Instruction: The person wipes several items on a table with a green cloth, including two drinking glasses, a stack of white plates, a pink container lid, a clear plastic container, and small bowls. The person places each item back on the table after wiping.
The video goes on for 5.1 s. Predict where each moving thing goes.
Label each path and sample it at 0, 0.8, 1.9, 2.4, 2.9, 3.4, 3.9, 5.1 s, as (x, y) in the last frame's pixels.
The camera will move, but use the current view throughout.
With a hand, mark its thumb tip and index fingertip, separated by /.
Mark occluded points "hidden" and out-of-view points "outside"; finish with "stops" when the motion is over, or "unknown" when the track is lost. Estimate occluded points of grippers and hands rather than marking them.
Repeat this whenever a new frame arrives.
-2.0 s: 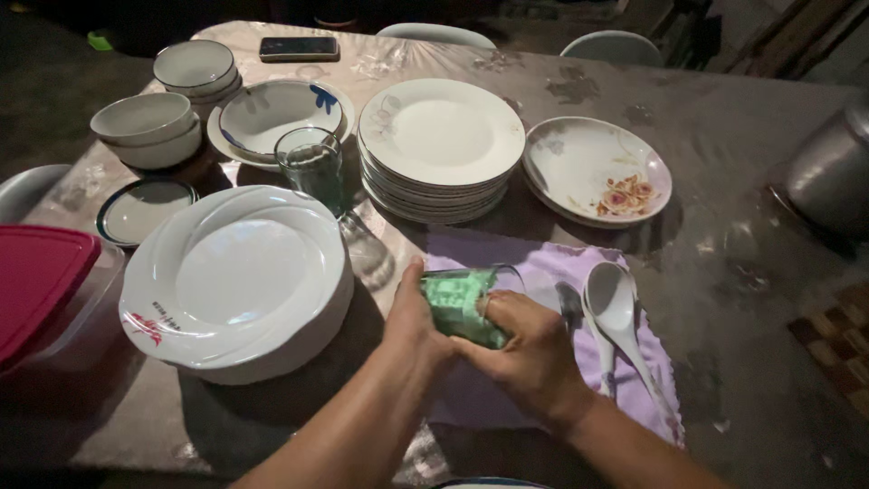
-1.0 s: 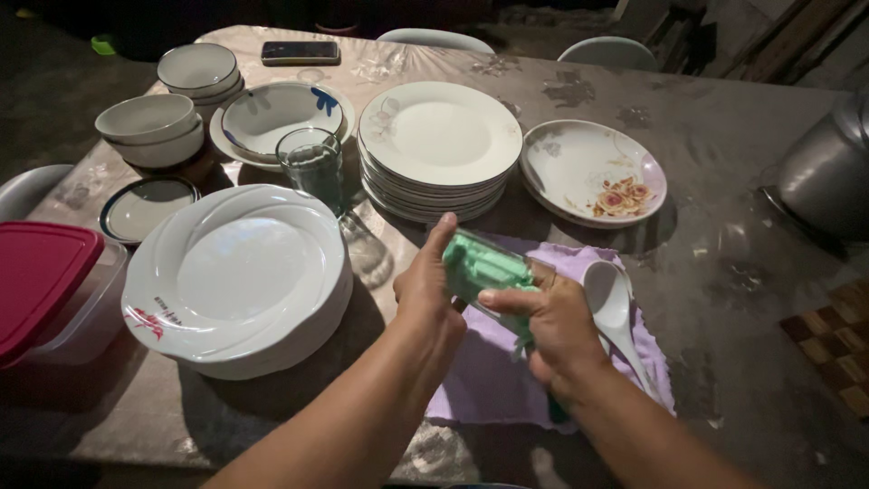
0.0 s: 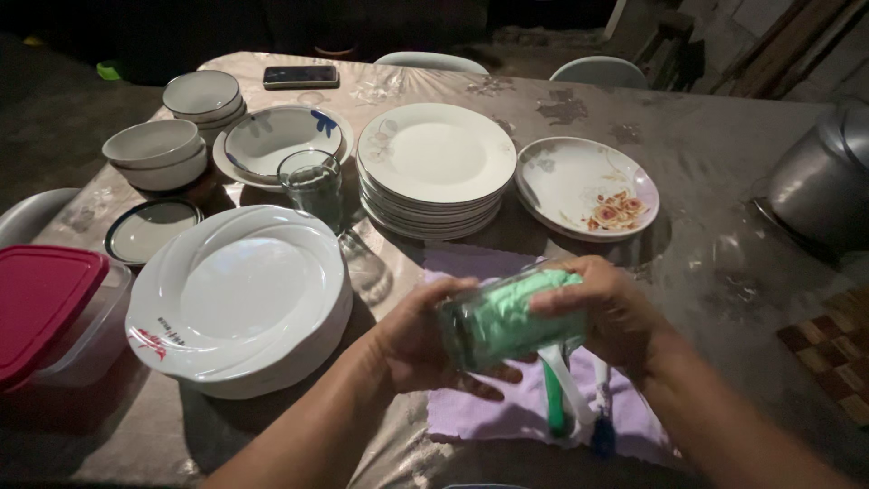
green cloth: (516, 312) (527, 265) (529, 237) (534, 244) (486, 231) (491, 230) (531, 239) (499, 242)
clear drinking glass: (508, 319) (495, 315) (520, 278) (523, 282) (477, 275) (507, 298) (515, 288) (495, 275)
left hand: (469, 274)/(527, 319) (473, 265)/(524, 301) (525, 253)/(551, 286) (523, 250)/(525, 279) (459, 238)/(494, 256) (498, 250)/(506, 275) (492, 233)/(540, 264) (463, 206)/(499, 224)
right hand: (544, 304)/(521, 297) (522, 249)/(538, 278) (542, 199)/(530, 212) (527, 199)/(522, 210) (501, 254)/(497, 240) (503, 216)/(503, 234) (552, 199)/(533, 216) (503, 221)/(500, 215)

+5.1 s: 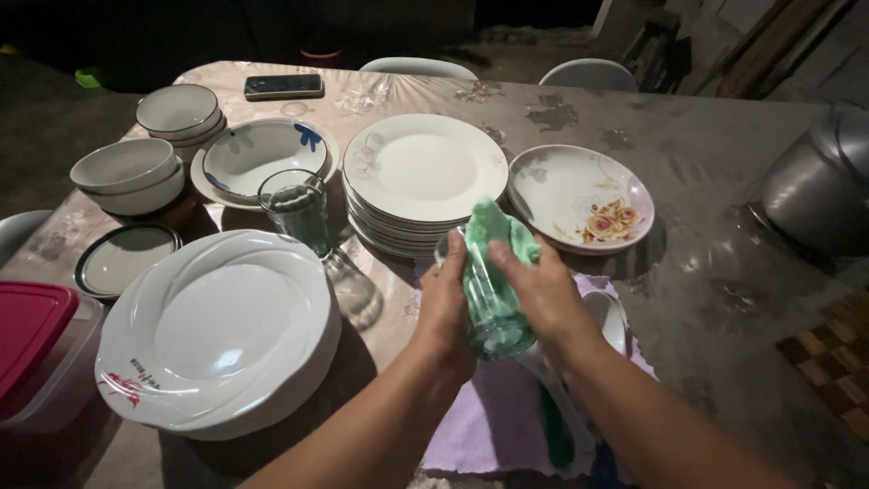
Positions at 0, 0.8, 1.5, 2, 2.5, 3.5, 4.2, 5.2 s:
green cloth: (492, 265) (480, 254) (493, 286) (464, 304) (480, 304) (514, 323) (458, 297) (492, 327)
clear drinking glass: (489, 299) (505, 278) (517, 280) (498, 294) (497, 286) (522, 281) (490, 301) (517, 331)
left hand: (453, 229)/(492, 244) (503, 249)/(520, 275) (485, 254)/(484, 257) (465, 240)/(501, 263) (477, 239)/(492, 280) (465, 256)/(492, 293) (419, 240)/(452, 256) (485, 256)/(472, 301)
right hand: (496, 245)/(493, 236) (505, 304)/(487, 302) (516, 296)/(502, 297) (516, 293)/(472, 317) (486, 340)/(504, 318) (523, 329)/(512, 326) (489, 322)/(473, 325) (506, 364)/(525, 341)

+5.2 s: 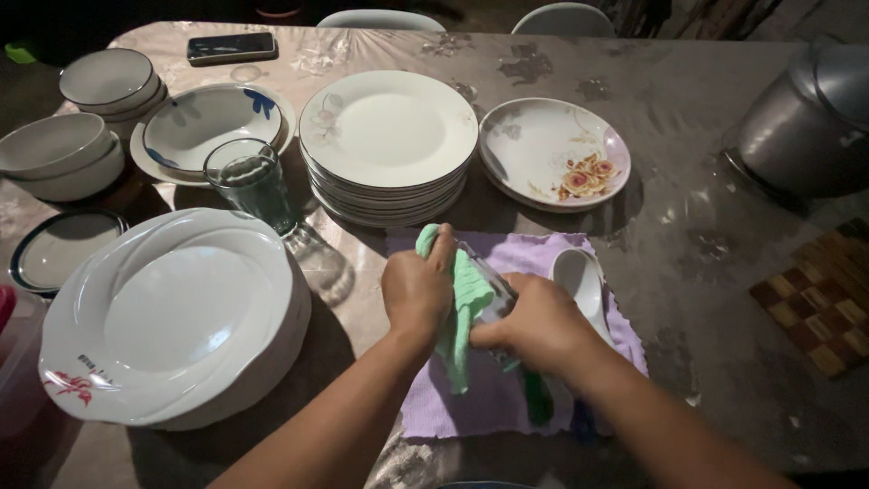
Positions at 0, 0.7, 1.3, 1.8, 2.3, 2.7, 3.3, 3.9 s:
green cloth: (462, 299) (454, 283) (404, 311) (426, 334) (434, 340) (431, 337) (444, 344) (464, 327)
clear drinking glass: (486, 302) (486, 320) (474, 254) (428, 257) (436, 251) (430, 254) (431, 233) (431, 233)
left hand: (451, 225)/(441, 273) (431, 206)/(443, 240) (363, 262)/(352, 276) (398, 279)/(379, 291) (409, 286)/(388, 297) (413, 284)/(377, 286) (403, 230)/(388, 263) (302, 180)/(175, 153)
right hand: (475, 336)/(495, 311) (484, 308)/(478, 317) (489, 277)/(492, 209) (436, 260)/(440, 198) (439, 256)/(442, 191) (436, 260)/(439, 197) (425, 282)/(420, 279) (458, 285)/(453, 281)

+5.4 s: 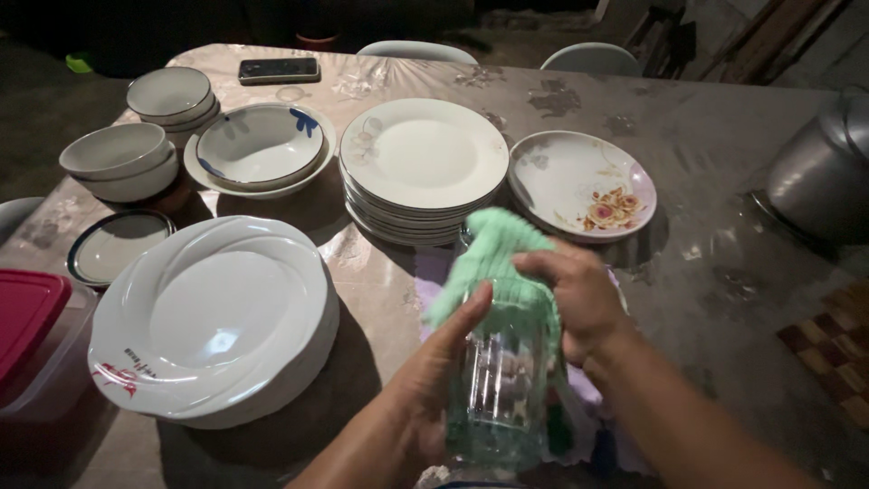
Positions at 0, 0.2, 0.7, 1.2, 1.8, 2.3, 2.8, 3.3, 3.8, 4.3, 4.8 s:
green cloth: (494, 269) (491, 286) (500, 341) (430, 284) (443, 293) (424, 274) (429, 249) (500, 285) (535, 236) (510, 251) (482, 283)
clear drinking glass: (500, 374) (478, 362) (471, 366) (437, 299) (435, 280) (434, 270) (452, 251) (486, 278) (482, 319) (489, 327) (504, 348)
left hand: (477, 279)/(539, 339) (461, 278)/(526, 326) (490, 284)/(500, 306) (405, 233)/(432, 253) (416, 239)/(398, 255) (367, 212)/(390, 219) (368, 187)/(395, 188) (387, 219)/(433, 227) (434, 303)/(506, 301) (449, 297)/(532, 318) (524, 396)/(457, 296)
right hand: (525, 257)/(505, 249) (521, 253)/(490, 286) (500, 279)/(484, 306) (432, 358)/(444, 331) (447, 310)/(426, 273) (448, 330)/(444, 309) (438, 314)/(423, 268) (522, 246)/(496, 257) (584, 186)/(571, 210) (518, 246)/(536, 262) (469, 271)/(476, 257)

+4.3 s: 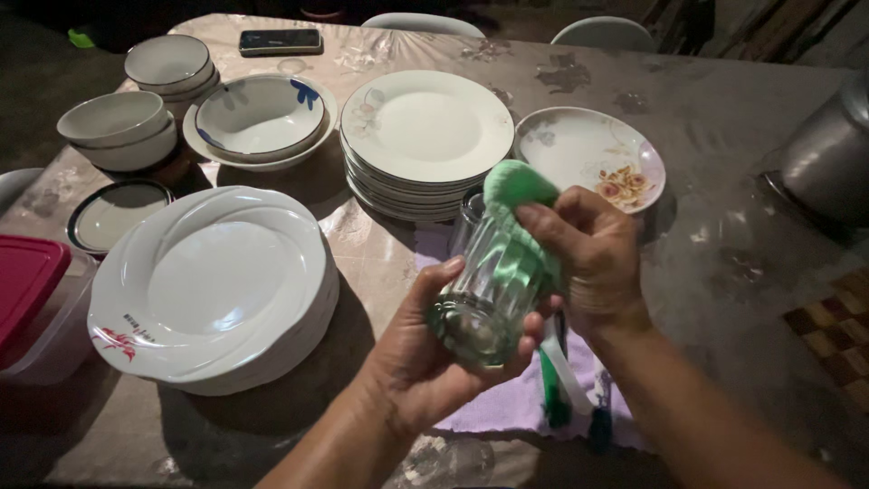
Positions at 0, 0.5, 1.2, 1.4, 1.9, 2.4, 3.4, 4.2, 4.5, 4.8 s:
green cloth: (520, 213) (489, 248) (481, 196) (463, 201) (517, 195) (546, 199) (447, 276) (541, 191) (508, 283) (509, 315)
clear drinking glass: (494, 288) (508, 313) (468, 253) (483, 273) (507, 264) (522, 273) (475, 268) (514, 307) (465, 277) (517, 294)
left hand: (455, 256)/(538, 283) (526, 361)/(463, 261) (436, 213)/(485, 224) (471, 225)/(513, 244) (534, 303)/(445, 211) (514, 258)/(555, 292) (452, 252)/(485, 250) (490, 241)/(527, 273) (467, 219)/(425, 210) (572, 302)/(468, 209)
right hand: (528, 207)/(546, 225) (476, 235)/(484, 222) (519, 224)/(507, 173) (494, 225)/(475, 173) (532, 186)/(525, 172) (573, 175)/(548, 171) (458, 302)/(456, 235) (551, 198)/(533, 194) (523, 268)/(487, 273) (518, 307)/(488, 307)

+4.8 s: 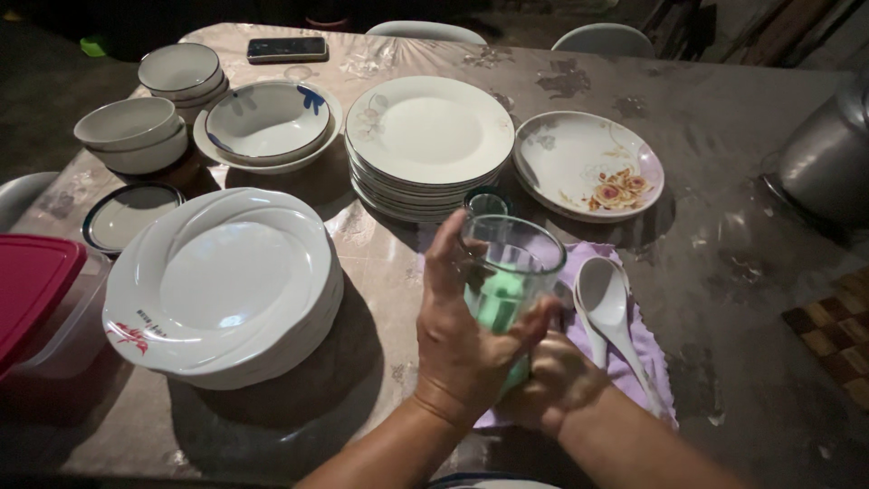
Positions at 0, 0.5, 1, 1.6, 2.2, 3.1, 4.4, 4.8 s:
green cloth: (502, 315) (502, 356) (518, 291) (564, 241) (534, 228) (495, 335) (511, 320) (534, 328)
clear drinking glass: (505, 292) (477, 299) (477, 317) (530, 341) (528, 339) (457, 304) (501, 345) (506, 335)
left hand: (558, 299)/(456, 211) (531, 281)/(428, 216) (480, 257)/(463, 272) (521, 307)/(559, 332) (569, 351)/(487, 312) (465, 271)/(411, 273) (469, 268)/(507, 286) (471, 275)/(512, 299)
right hand: (512, 308)/(482, 309) (515, 323)/(486, 327) (529, 269)/(497, 287) (575, 241)/(550, 257) (535, 239)/(526, 233) (500, 312)/(476, 316) (507, 372)/(514, 281) (524, 338)/(518, 311)

